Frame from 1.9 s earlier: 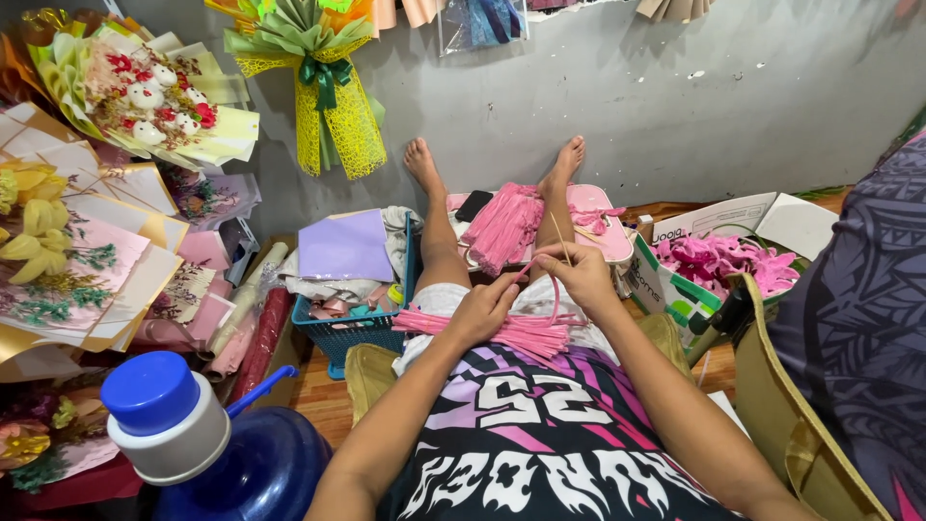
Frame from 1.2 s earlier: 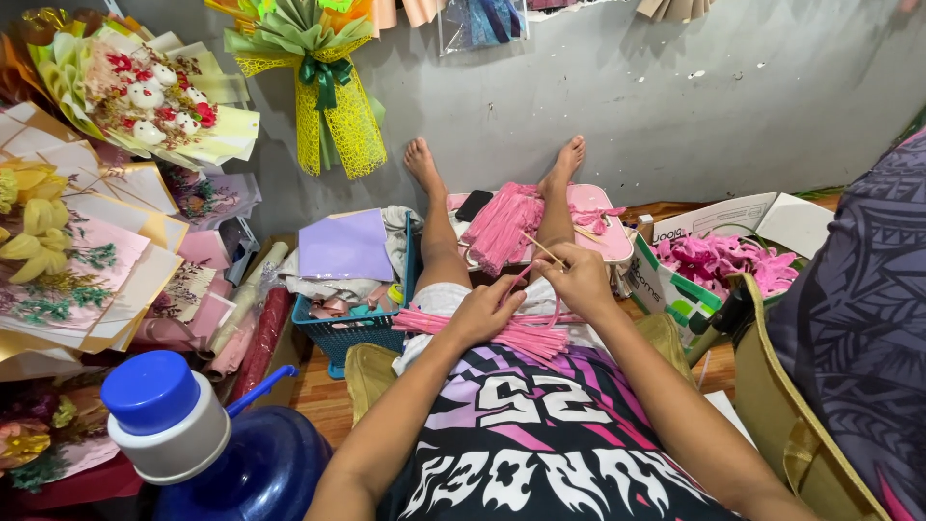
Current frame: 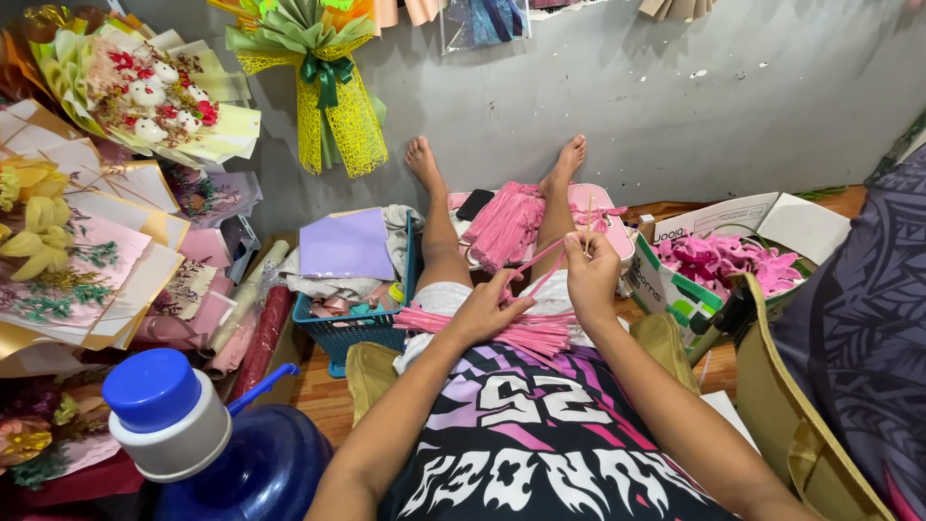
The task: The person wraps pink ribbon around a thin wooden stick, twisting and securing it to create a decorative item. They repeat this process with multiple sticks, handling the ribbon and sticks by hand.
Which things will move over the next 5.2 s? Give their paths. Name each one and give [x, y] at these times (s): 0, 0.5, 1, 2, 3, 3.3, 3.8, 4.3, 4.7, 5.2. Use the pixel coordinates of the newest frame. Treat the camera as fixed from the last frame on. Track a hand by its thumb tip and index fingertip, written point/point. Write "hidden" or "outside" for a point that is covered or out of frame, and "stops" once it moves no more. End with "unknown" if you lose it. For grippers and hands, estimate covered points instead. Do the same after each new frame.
thin wooden stick: [582, 246] [584, 246] [615, 225] [617, 237] [603, 237] [541, 293] [537, 298] [536, 297] [537, 294] [549, 280]
pink ribbon strip: [551, 249] [545, 253] [571, 257] [574, 266] [527, 249] hidden hidden hidden hidden hidden
left hand: [532, 305]/[523, 281] [516, 280]/[512, 263] [541, 285]/[540, 289] [546, 292]/[539, 304] [502, 279]/[506, 289] [519, 296]/[522, 306] [522, 304]/[519, 318] [514, 302]/[514, 309] [519, 300]/[519, 303] [529, 297]/[524, 295]
right hand: [571, 235]/[570, 239] [568, 236]/[566, 239] [608, 227]/[611, 233] [608, 235]/[611, 244] [581, 231]/[587, 225] [526, 304]/[509, 281] [526, 309]/[526, 306] [521, 308]/[524, 303] [523, 304]/[528, 298] [524, 293]/[537, 304]

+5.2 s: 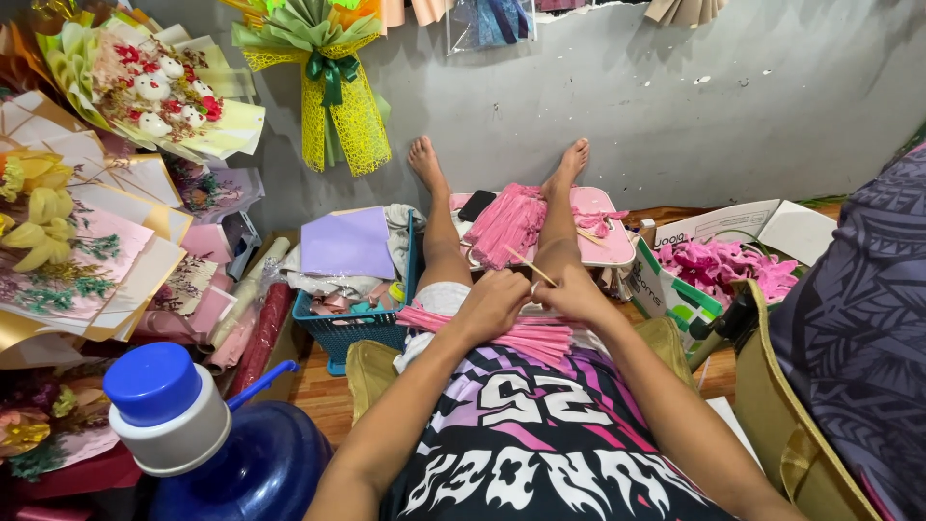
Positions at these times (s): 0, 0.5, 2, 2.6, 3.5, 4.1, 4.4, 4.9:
pink ribbon strip: hidden [504, 305] [524, 296] [516, 301] [522, 298] [529, 290] [532, 286] [507, 265]
left hand: [532, 298]/[527, 297] [519, 286]/[524, 301] [525, 303]/[527, 305] [518, 291]/[520, 300] [522, 317]/[520, 309] [531, 302]/[533, 298] [534, 313]/[532, 315] [502, 258]/[503, 258]
right hand: [528, 294]/[541, 306] [529, 295]/[530, 295] [527, 307]/[529, 304] [529, 303]/[536, 299] [524, 310]/[536, 313] [539, 307]/[542, 310] [537, 289]/[537, 286] [534, 284]/[544, 289]

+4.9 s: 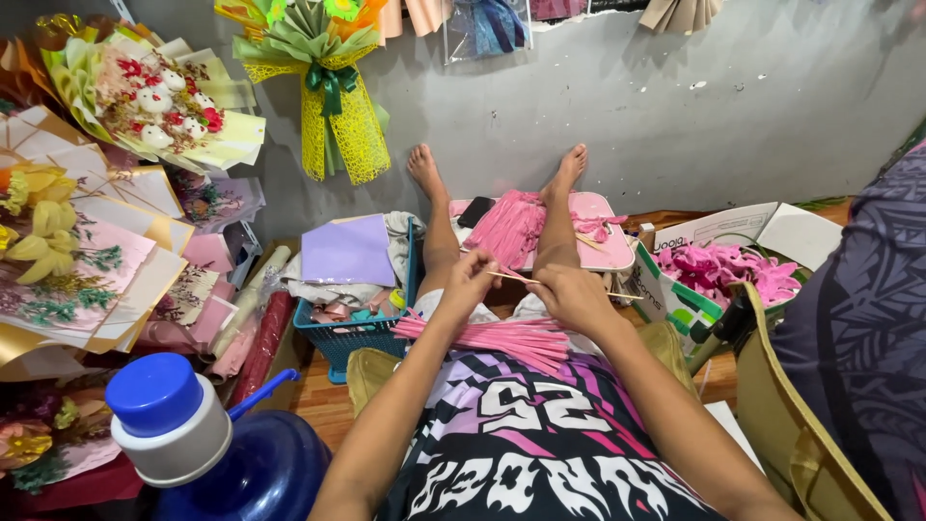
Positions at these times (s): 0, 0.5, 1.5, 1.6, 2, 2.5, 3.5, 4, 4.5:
thin wooden stick: [558, 287] [545, 276] [596, 241] [597, 242] [603, 249] [616, 290] [581, 295] [569, 309] [557, 302]
pink ribbon strip: [503, 269] [472, 271] stops
left hand: [498, 263]/[500, 262] [465, 265]/[469, 270] [469, 269]/[473, 273] stops
right hand: [530, 288]/[540, 292] [530, 268]/[535, 296] [595, 236]/[580, 217] [595, 237]/[583, 227] [599, 246]/[582, 221] [633, 220]/[644, 202] [599, 240]/[607, 198] [575, 290]/[567, 275] [567, 336]/[558, 331]

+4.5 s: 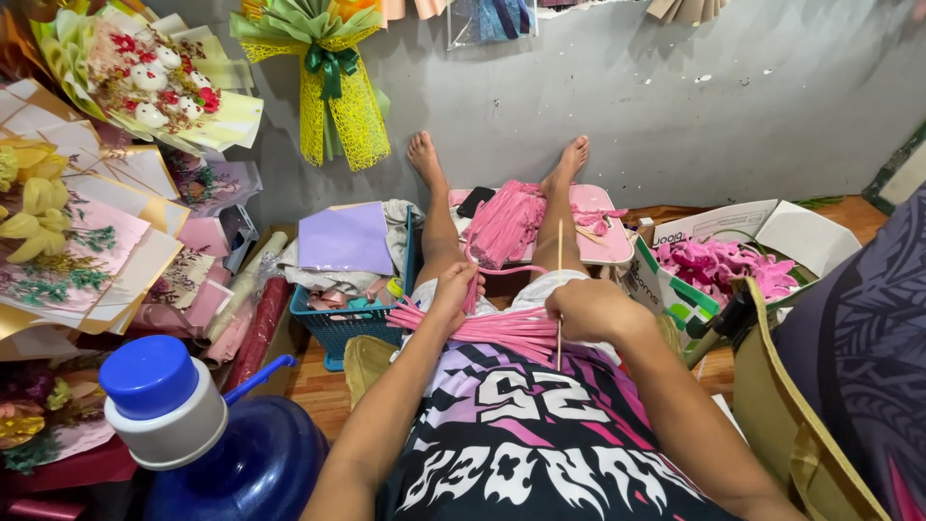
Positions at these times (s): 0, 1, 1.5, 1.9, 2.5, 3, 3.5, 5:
thin wooden stick: [560, 295] [552, 258] [530, 279] [532, 272] [534, 261] [529, 269] [525, 273] [544, 311]
pink ribbon strip: [473, 266] [477, 261] [481, 272] [481, 274] [480, 272] [480, 275] [479, 275] [477, 229]
left hand: [476, 263]/[478, 267] [477, 260]/[479, 264] [489, 270]/[488, 271] [491, 271]/[490, 275] [486, 268]/[486, 274] [484, 272]/[484, 276] [484, 271]/[484, 275] [487, 239]/[487, 236]
right hand: [569, 329]/[560, 325] [544, 267]/[544, 269] [527, 272]/[526, 288] [527, 274]/[518, 271] [532, 267]/[524, 253] [531, 271]/[524, 261] [525, 278]/[517, 267] [528, 318]/[524, 315]

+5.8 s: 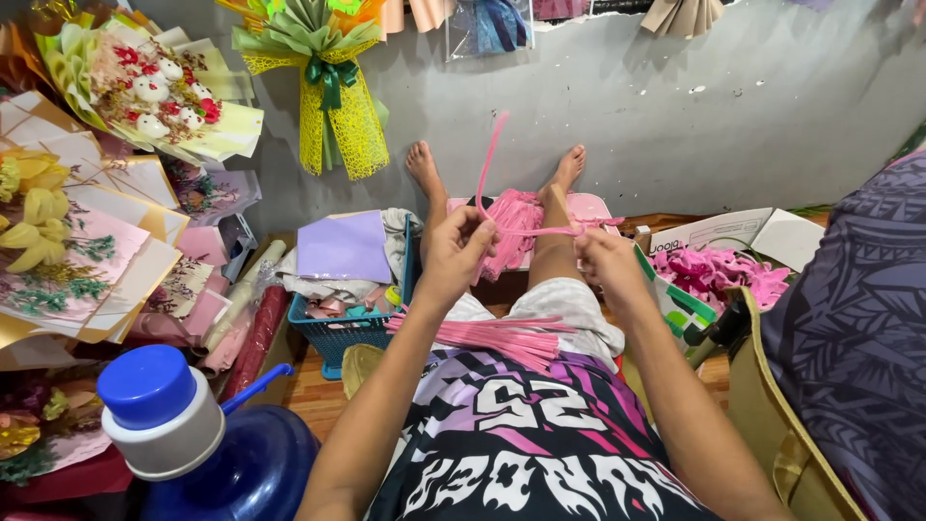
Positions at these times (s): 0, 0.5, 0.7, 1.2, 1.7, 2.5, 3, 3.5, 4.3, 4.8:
thin wooden stick: [583, 243] [574, 249] [577, 235] [566, 246] [518, 325] [527, 302] [572, 236] [528, 317] [534, 285] [542, 286]
pink ribbon strip: [488, 221] [489, 224] [484, 224] [470, 224] [472, 230] [507, 243] [481, 240] [481, 231] [481, 230] [509, 243]
left hand: [490, 224]/[494, 223] [492, 226]/[494, 224] [487, 224]/[489, 224] [472, 223]/[474, 223] [476, 232]/[476, 232] [507, 247]/[512, 243] [487, 243]/[489, 240] [486, 236]/[487, 234] [487, 238]/[489, 237] [510, 256]/[517, 253]
right hand: [580, 246]/[569, 241] [576, 226]/[560, 245] [584, 225]/[561, 226] [566, 249]/[552, 244] [507, 338]/[504, 326] [512, 300]/[508, 290] [571, 235]/[564, 238] [510, 317]/[516, 317] [532, 285]/[512, 279] [529, 286]/[508, 279]

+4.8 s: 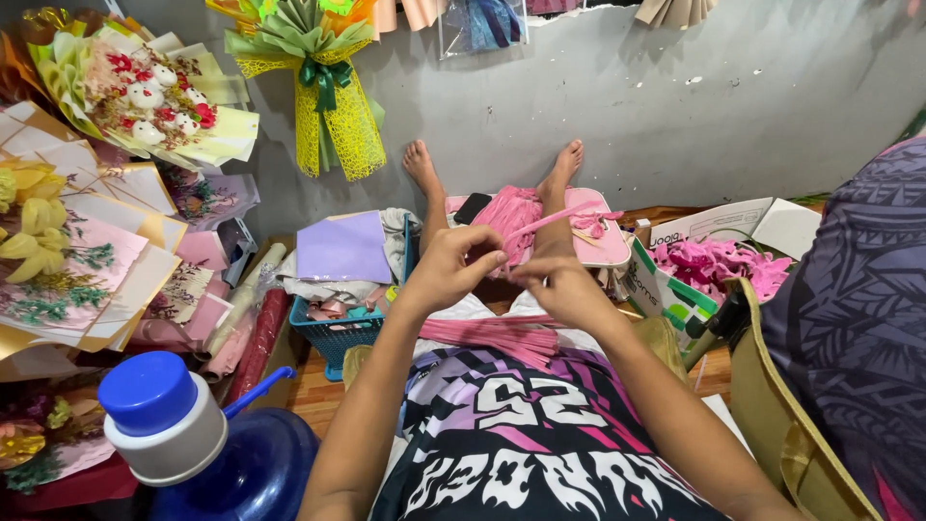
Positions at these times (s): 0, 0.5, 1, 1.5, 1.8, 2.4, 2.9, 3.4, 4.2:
thin wooden stick: [538, 282] [560, 235] [530, 252] [522, 303] [550, 288] [531, 261] [510, 300] [516, 302] [523, 264]
pink ribbon strip: [503, 240] [485, 233] [461, 233] [487, 249] [500, 240] [467, 230] [484, 257] [486, 245] [472, 234]
left hand: [504, 253]/[511, 249] [490, 239]/[490, 239] [467, 234]/[468, 236] [489, 250]/[489, 252] [500, 252]/[500, 251] [474, 235]/[476, 237] [487, 263]/[488, 263] [486, 257]/[489, 256] [479, 246]/[478, 249]
right hand: [525, 282]/[505, 276] [562, 233]/[549, 213] [539, 257]/[523, 238] [520, 310]/[494, 308] [525, 290]/[511, 284] [534, 265]/[514, 242] [513, 305]/[480, 293] [518, 309]/[484, 301] [530, 272]/[506, 242]

